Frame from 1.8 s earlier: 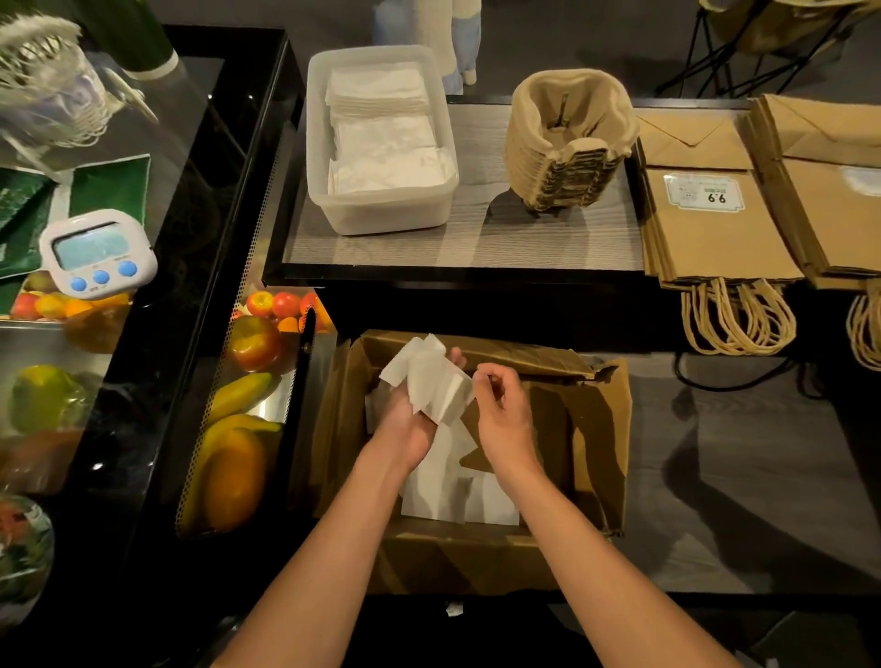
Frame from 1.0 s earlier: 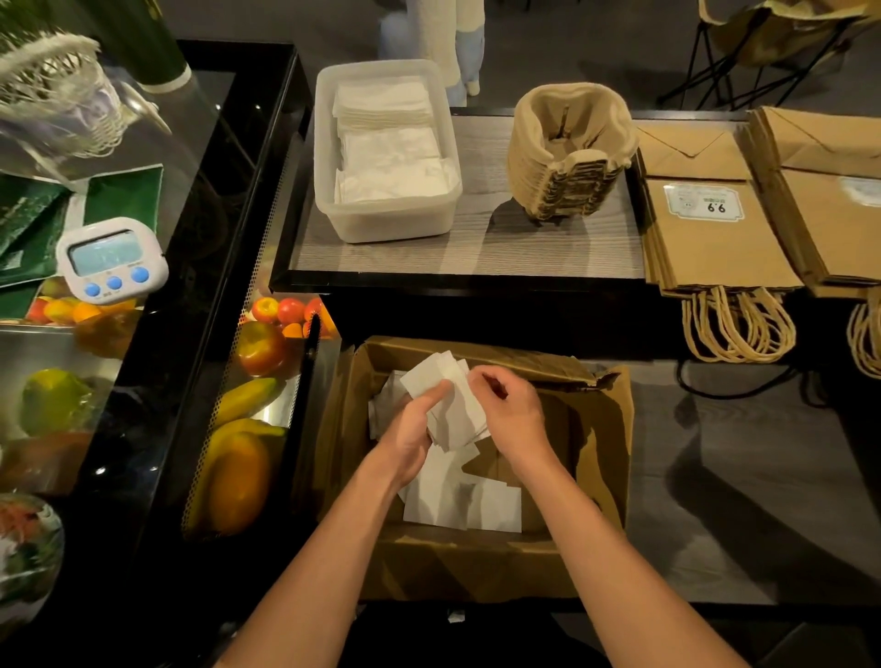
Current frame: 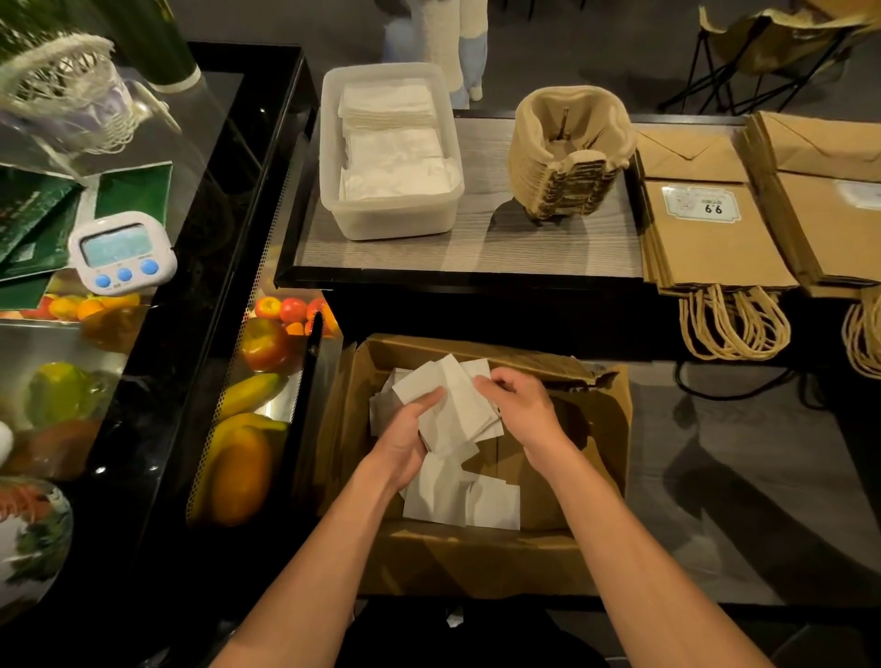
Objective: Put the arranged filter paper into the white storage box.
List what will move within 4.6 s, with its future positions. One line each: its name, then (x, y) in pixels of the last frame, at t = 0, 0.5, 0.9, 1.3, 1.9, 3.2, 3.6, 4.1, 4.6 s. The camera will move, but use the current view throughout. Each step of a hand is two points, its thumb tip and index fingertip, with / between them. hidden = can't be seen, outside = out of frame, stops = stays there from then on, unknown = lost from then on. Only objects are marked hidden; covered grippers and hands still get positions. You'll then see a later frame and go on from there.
stack of white filter papers: (449, 402) (452, 401) (460, 403) (459, 405) (454, 409) (443, 435) (440, 439) (420, 438) (391, 448)
left hand: (443, 389)/(446, 380) (446, 388)/(463, 389) (428, 373)/(457, 374) (440, 370)/(466, 376) (447, 373)/(470, 375) (407, 397)/(447, 404) (435, 409)/(461, 411) (426, 419)/(444, 411) (396, 424)/(408, 420)
right hand: (478, 374)/(476, 392) (466, 371)/(467, 377) (479, 380)/(488, 360) (462, 385)/(466, 364) (463, 388)/(452, 386) (457, 412)/(460, 418) (437, 411)/(446, 427) (453, 415)/(453, 415) (441, 506)/(444, 496)

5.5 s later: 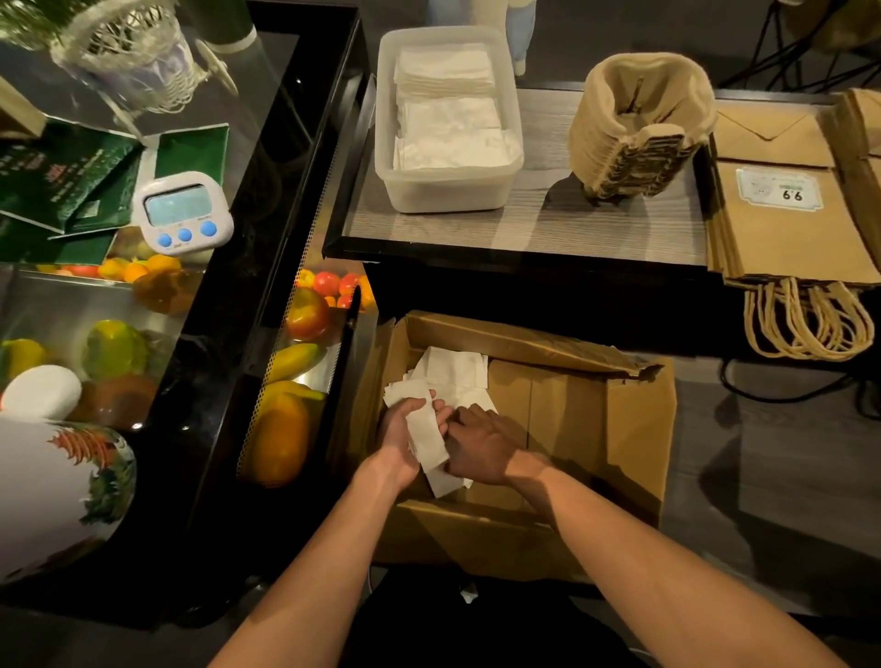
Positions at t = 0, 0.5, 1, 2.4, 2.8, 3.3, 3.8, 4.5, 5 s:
stack of white filter papers: (421, 426) (422, 427) (422, 429) (454, 417) (453, 419) (468, 418) (461, 414) (431, 437) (434, 440)
left hand: (429, 401)/(440, 399) (431, 401)/(440, 399) (429, 401)/(439, 399) (478, 395)/(468, 386) (474, 391)/(472, 385) (449, 373)/(486, 380) (467, 393)/(489, 387) (440, 409)/(451, 413) (442, 410)/(450, 414)
right hand: (442, 458)/(443, 423) (473, 474)/(459, 446) (483, 462)/(456, 427) (523, 387)/(519, 391) (516, 375)/(510, 369) (505, 371)/(507, 354) (484, 397)/(486, 357) (487, 473)/(472, 442) (483, 467)/(480, 438)

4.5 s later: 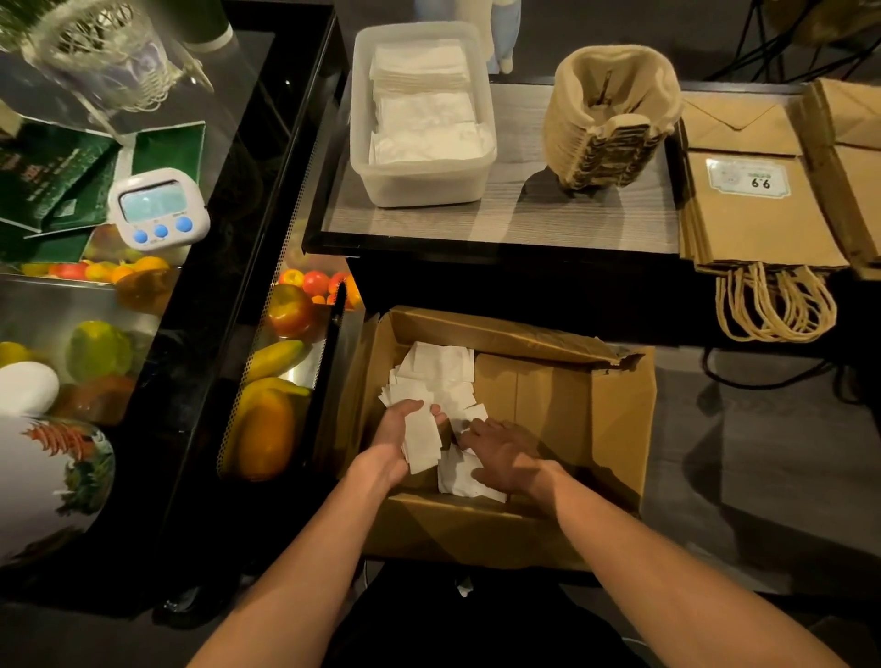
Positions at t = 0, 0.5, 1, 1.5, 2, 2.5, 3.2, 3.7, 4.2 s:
stack of white filter papers: (417, 430) (421, 432) (442, 426) (436, 412) (454, 403) (470, 401) (491, 390) (510, 333) (533, 290)
left hand: (426, 402)/(437, 406) (427, 403)/(436, 407) (460, 394)/(460, 396) (462, 396)/(446, 385) (461, 384)/(457, 371) (446, 361)/(481, 367) (503, 364)/(510, 361) (518, 310)/(536, 299) (540, 261)/(546, 257)
right hand: (474, 464)/(459, 434) (469, 458)/(466, 430) (482, 386)/(487, 376) (497, 374)/(498, 364) (483, 390)/(487, 376) (477, 372)/(476, 360) (505, 347)/(510, 327) (531, 332)/(541, 308) (541, 295)/(550, 271)

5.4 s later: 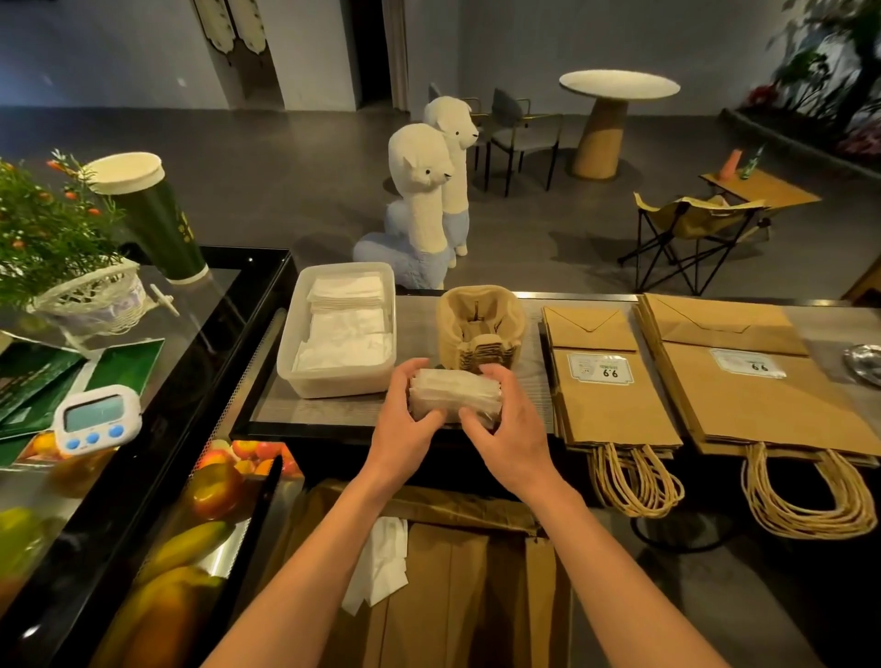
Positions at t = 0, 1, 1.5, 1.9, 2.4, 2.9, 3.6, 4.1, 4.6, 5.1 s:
stack of white filter papers: (454, 395) (456, 399) (458, 400) (463, 401) (462, 397) (457, 400) (453, 387) (409, 423) (414, 423) (420, 420)
left hand: (444, 410)/(428, 359) (448, 411)/(436, 365) (434, 391)/(430, 369) (429, 369)/(436, 371) (425, 365)/(432, 365) (426, 370)/(435, 377) (413, 399)/(442, 409) (402, 387)/(424, 382) (407, 393)/(424, 384) (388, 370)/(446, 377)
right hand: (463, 407)/(480, 367) (475, 406)/(477, 378) (475, 405)/(492, 363) (478, 408)/(474, 381) (474, 409)/(472, 380) (475, 413)/(466, 383) (475, 395)/(482, 373) (456, 442)/(458, 424) (460, 423)/(454, 410) (441, 381)/(430, 378)

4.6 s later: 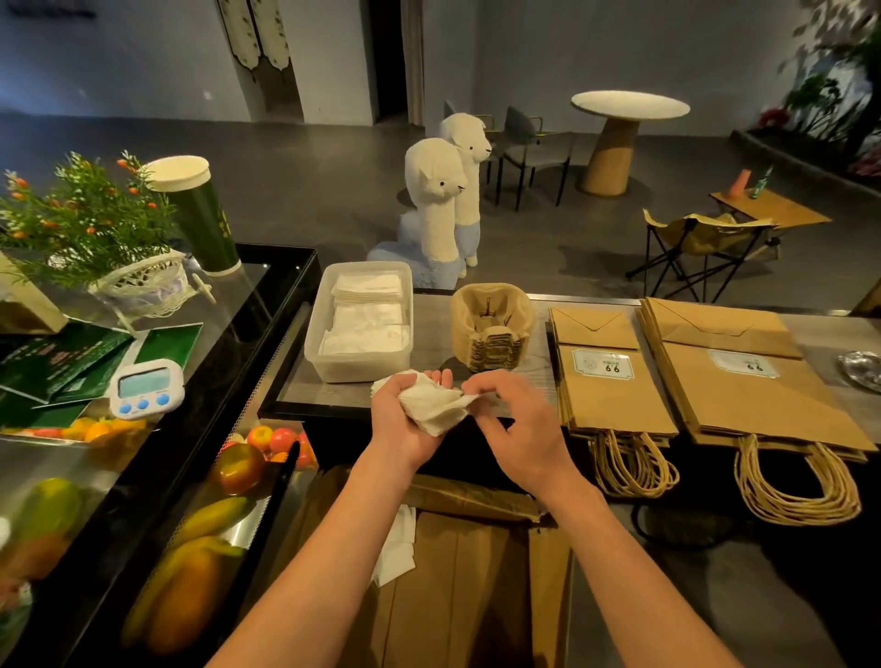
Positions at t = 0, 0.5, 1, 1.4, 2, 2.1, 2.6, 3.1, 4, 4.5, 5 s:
stack of white filter papers: (429, 402) (435, 398) (424, 383) (408, 333) (366, 294) (364, 291) (366, 296) (368, 313) stops
left hand: (423, 376)/(439, 370) (407, 352)/(459, 362) (428, 363)/(442, 340) (400, 329)/(394, 309) (339, 290)/(329, 263) (340, 293)/(331, 266) (355, 303)/(355, 279) (350, 302)/(357, 298) (339, 403)/(349, 397) (361, 531)/(367, 525) (371, 550)/(367, 541)
right hand: (472, 400)/(466, 389) (456, 363)/(445, 360) (460, 371)/(467, 372) (426, 338)/(429, 326) (375, 284)/(399, 261) (372, 283)/(396, 259) (369, 284)/(377, 267) (371, 297)/(374, 308) (388, 398)/(379, 390) (406, 535)/(407, 516) (385, 530)/(394, 524)

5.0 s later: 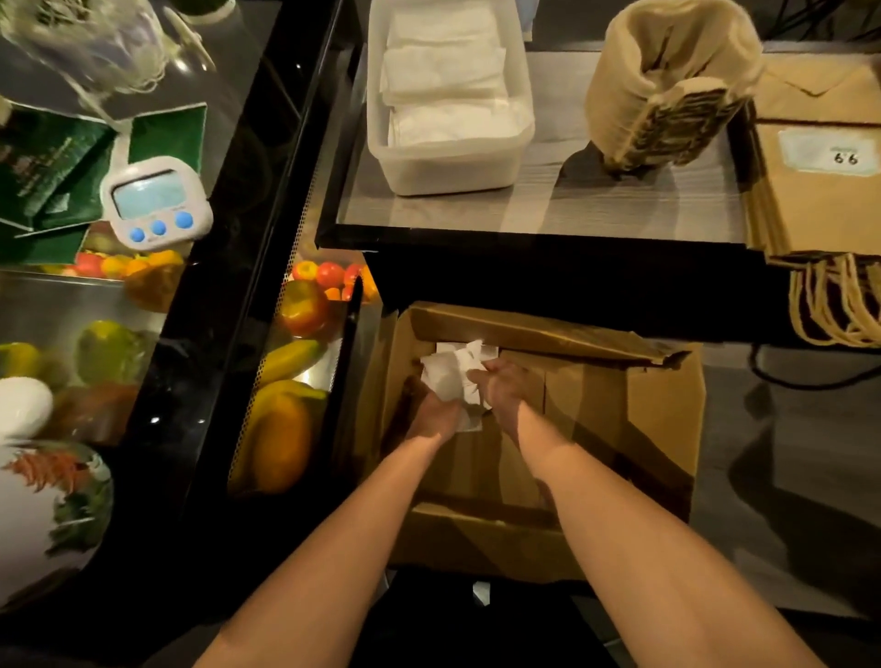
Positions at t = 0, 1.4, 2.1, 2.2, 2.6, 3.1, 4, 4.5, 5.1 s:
small bunch of white filter papers: (456, 377) (490, 424) (494, 397) (489, 394) (483, 388) (477, 416) (488, 414) (469, 410) (474, 405)
left hand: (461, 393)/(452, 383) (486, 419)/(480, 397) (487, 397)/(484, 389) (479, 397)/(480, 388) (479, 391)/(478, 385) (490, 383)/(509, 392) (450, 362)/(476, 374) (489, 405)/(478, 389) (494, 404)/(487, 387)
right hand: (470, 371)/(478, 365) (498, 425)/(491, 389) (495, 414)/(506, 388) (497, 415)/(507, 391) (505, 404)/(505, 403) (479, 415)/(479, 404) (518, 395)/(523, 388) (545, 366)/(544, 364) (492, 393)/(508, 379)

